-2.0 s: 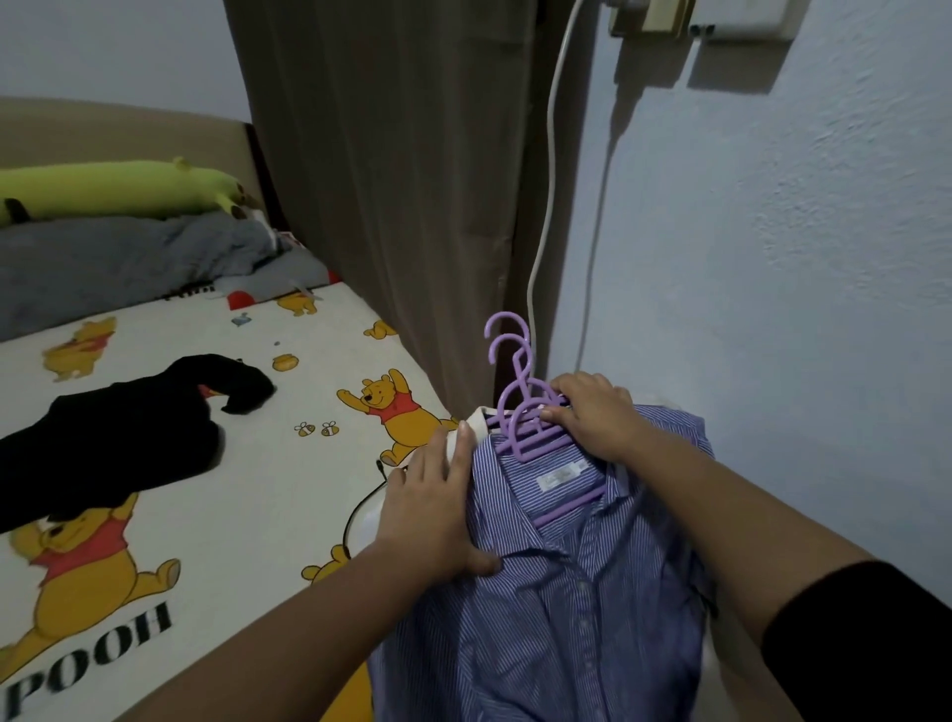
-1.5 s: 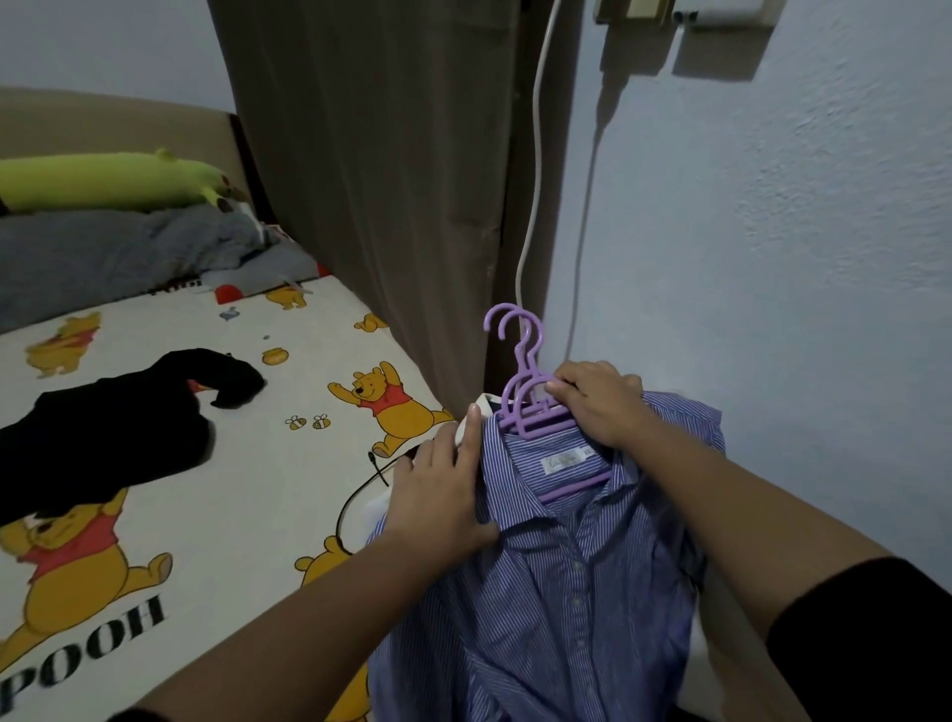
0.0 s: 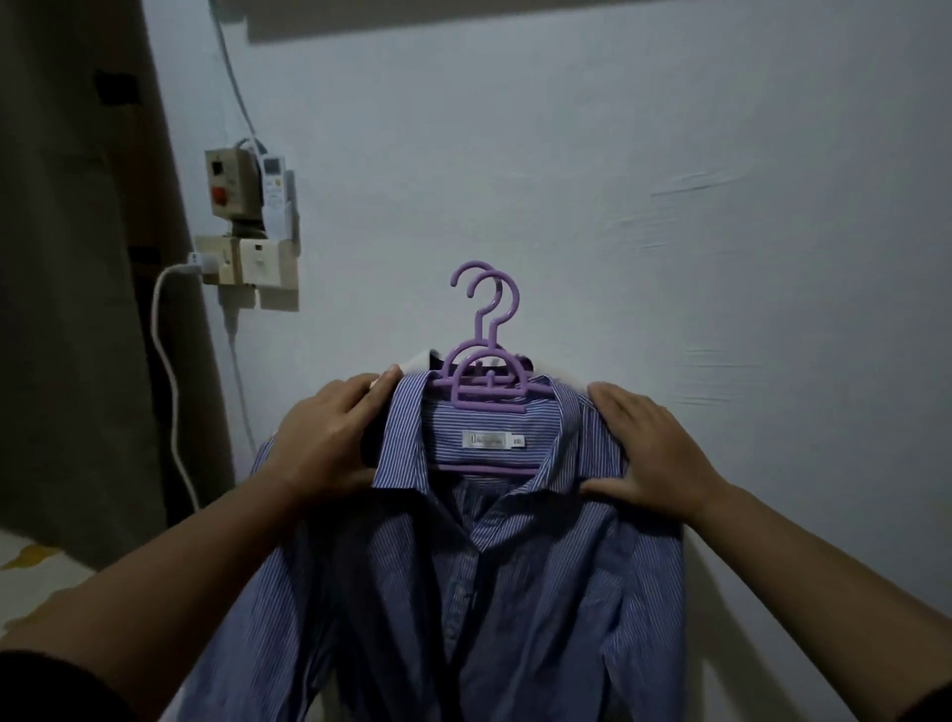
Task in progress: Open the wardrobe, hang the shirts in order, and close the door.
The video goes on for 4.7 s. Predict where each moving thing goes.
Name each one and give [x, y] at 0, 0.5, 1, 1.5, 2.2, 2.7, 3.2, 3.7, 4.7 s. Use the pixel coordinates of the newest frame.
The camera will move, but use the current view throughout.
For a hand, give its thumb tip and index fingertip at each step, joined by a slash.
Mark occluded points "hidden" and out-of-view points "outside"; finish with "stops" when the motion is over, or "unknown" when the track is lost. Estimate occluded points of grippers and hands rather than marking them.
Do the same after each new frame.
blue striped shirt on purple hanger: [469, 566] [699, 586] outside hidden hidden hidden hidden hidden hidden
white shirt with navy-lined collar on purple hanger: [421, 362] [665, 341] outside hidden hidden hidden hidden hidden hidden
left hand: [405, 463]/[394, 371] [631, 442]/[637, 346] outside unknown
right hand: [576, 485]/[588, 382] [891, 541]/[931, 397] unknown

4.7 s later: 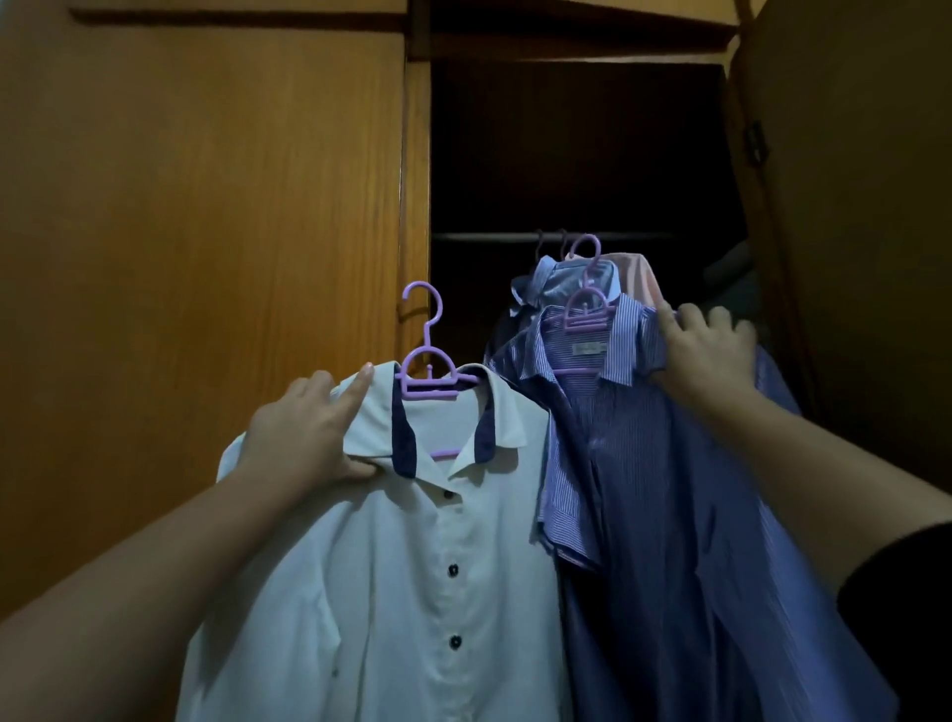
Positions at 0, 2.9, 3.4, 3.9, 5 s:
blue striped shirt on purple hanger: [669, 514] hidden hidden [669, 326] [669, 326]
white shirt with navy-lined collar on purple hanger: [409, 558] hidden hidden [469, 443] [530, 504]

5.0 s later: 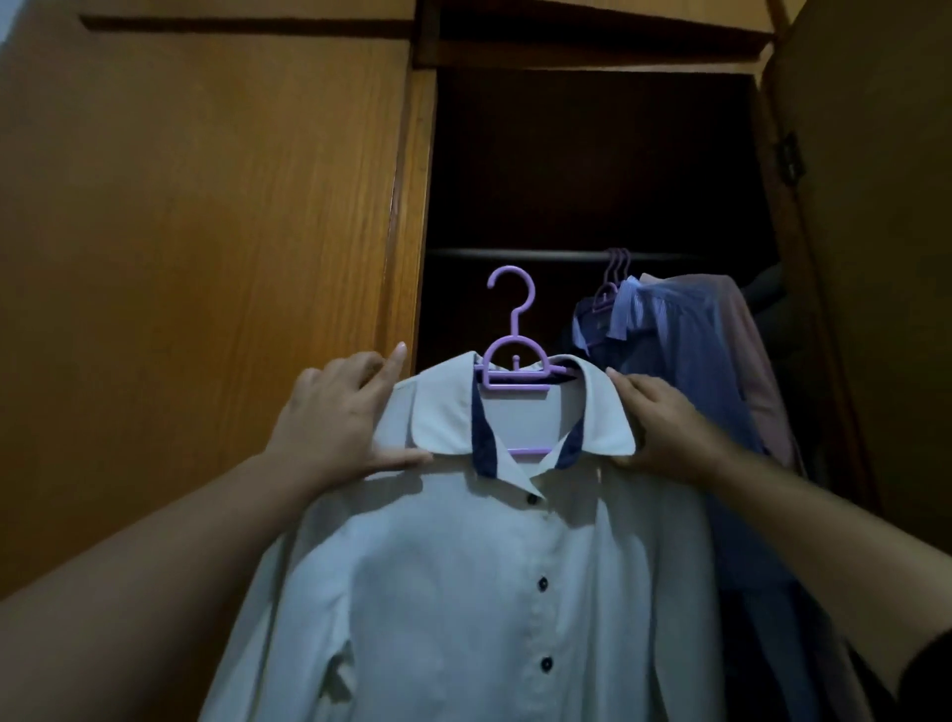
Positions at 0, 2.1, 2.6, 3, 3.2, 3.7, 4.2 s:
white shirt with navy-lined collar on purple hanger: [513, 558] hidden hidden [609, 452] stops

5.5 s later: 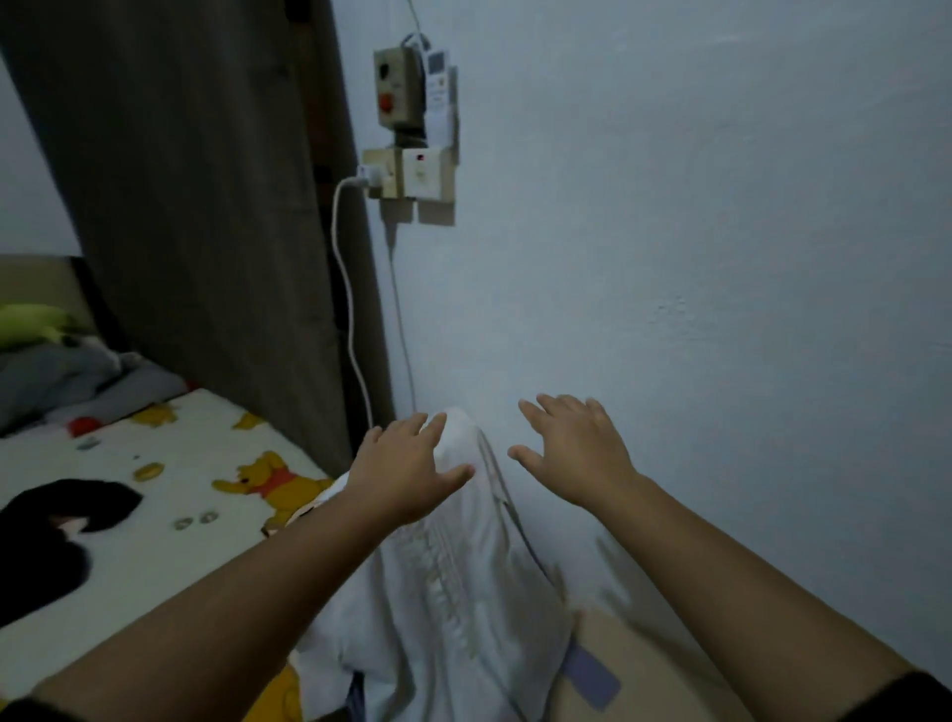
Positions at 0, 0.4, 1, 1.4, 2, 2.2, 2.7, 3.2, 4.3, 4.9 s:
white pleated shirt with pink-trimmed collar on purple hanger: [454, 588] [454, 588] [435, 583] [440, 591] [435, 578] [435, 571] [433, 573] [431, 584] [511, 602] [480, 614]
blue checked shirt on purple hanger: [591, 674] [591, 674] [591, 674] [591, 674] [591, 674] [591, 674] [591, 674] [591, 674] [591, 674] [407, 529]
left hand: [476, 458]/[444, 401] [361, 472]/[337, 437] [343, 494]/[313, 475] [356, 502]/[313, 485] [357, 504]/[290, 457] [356, 500]/[295, 448] [358, 512]/[315, 468] [361, 505]/[332, 455] [395, 443]/[363, 409] [362, 484]/[322, 493]
right hand: [508, 439]/[519, 389] [392, 460]/[400, 424] [354, 488]/[352, 445] [350, 502]/[347, 464] [353, 501]/[347, 455] [350, 475]/[350, 440] [367, 420]/[366, 381] [381, 415]/[381, 354] [493, 422]/[474, 359] [435, 449]/[417, 394]

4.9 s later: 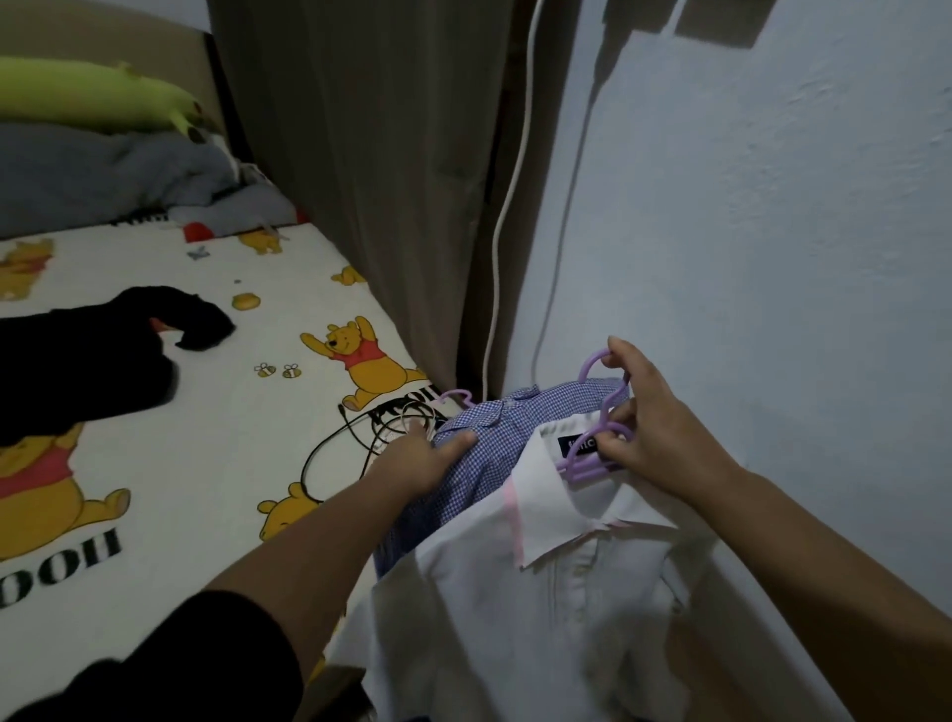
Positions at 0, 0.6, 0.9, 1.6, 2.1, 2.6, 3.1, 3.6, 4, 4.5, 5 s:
white pleated shirt with pink-trimmed collar on purple hanger: [558, 603] [541, 586] [555, 595] [755, 652] outside hidden hidden hidden hidden hidden hidden
blue checked shirt on purple hanger: [491, 454] [481, 425] [493, 424] [716, 368] outside hidden hidden hidden hidden hidden hidden
left hand: [473, 431]/[418, 415] [485, 442]/[435, 380] [475, 404]/[456, 362] [736, 409]/[691, 306] outside unknown
right hand: [598, 433]/[600, 342] [583, 420]/[588, 332] [606, 417]/[621, 321] [896, 356]/outside outside unknown

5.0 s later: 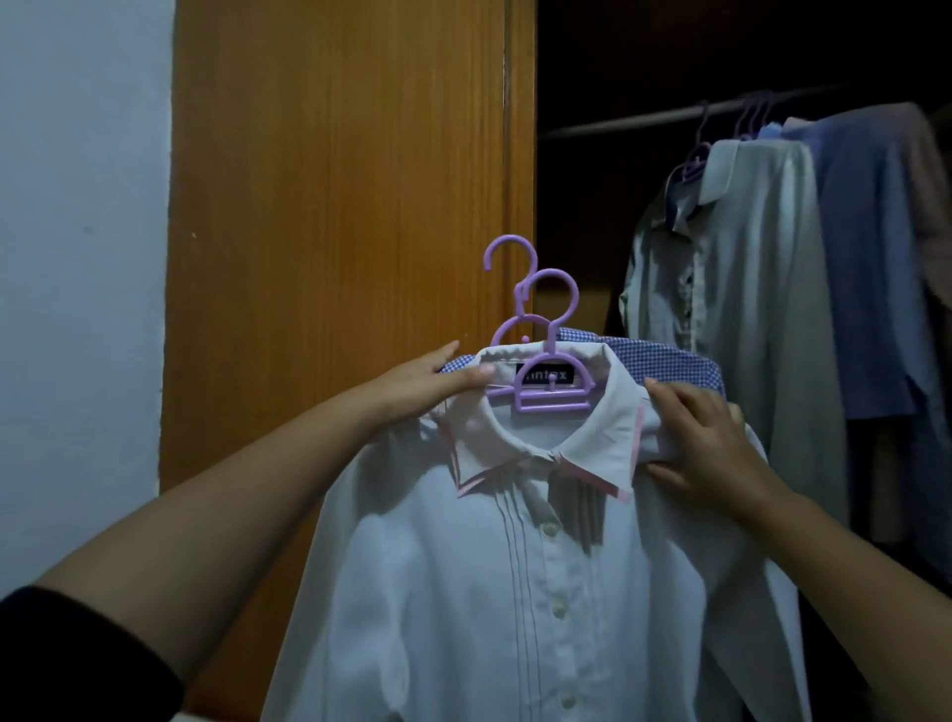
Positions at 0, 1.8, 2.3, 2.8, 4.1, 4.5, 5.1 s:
white pleated shirt with pink-trimmed collar on purple hanger: [550, 558] [592, 543] [617, 542] [642, 541] [797, 533] [796, 452] [766, 376]
blue checked shirt on purple hanger: [654, 365] [464, 342] [428, 399] [390, 458] [509, 435] [531, 416] [550, 399]
left hand: [501, 361]/[464, 342] [496, 363]/[474, 263] unknown
right hand: [639, 472]/[647, 380] [673, 449]/[692, 352] unknown

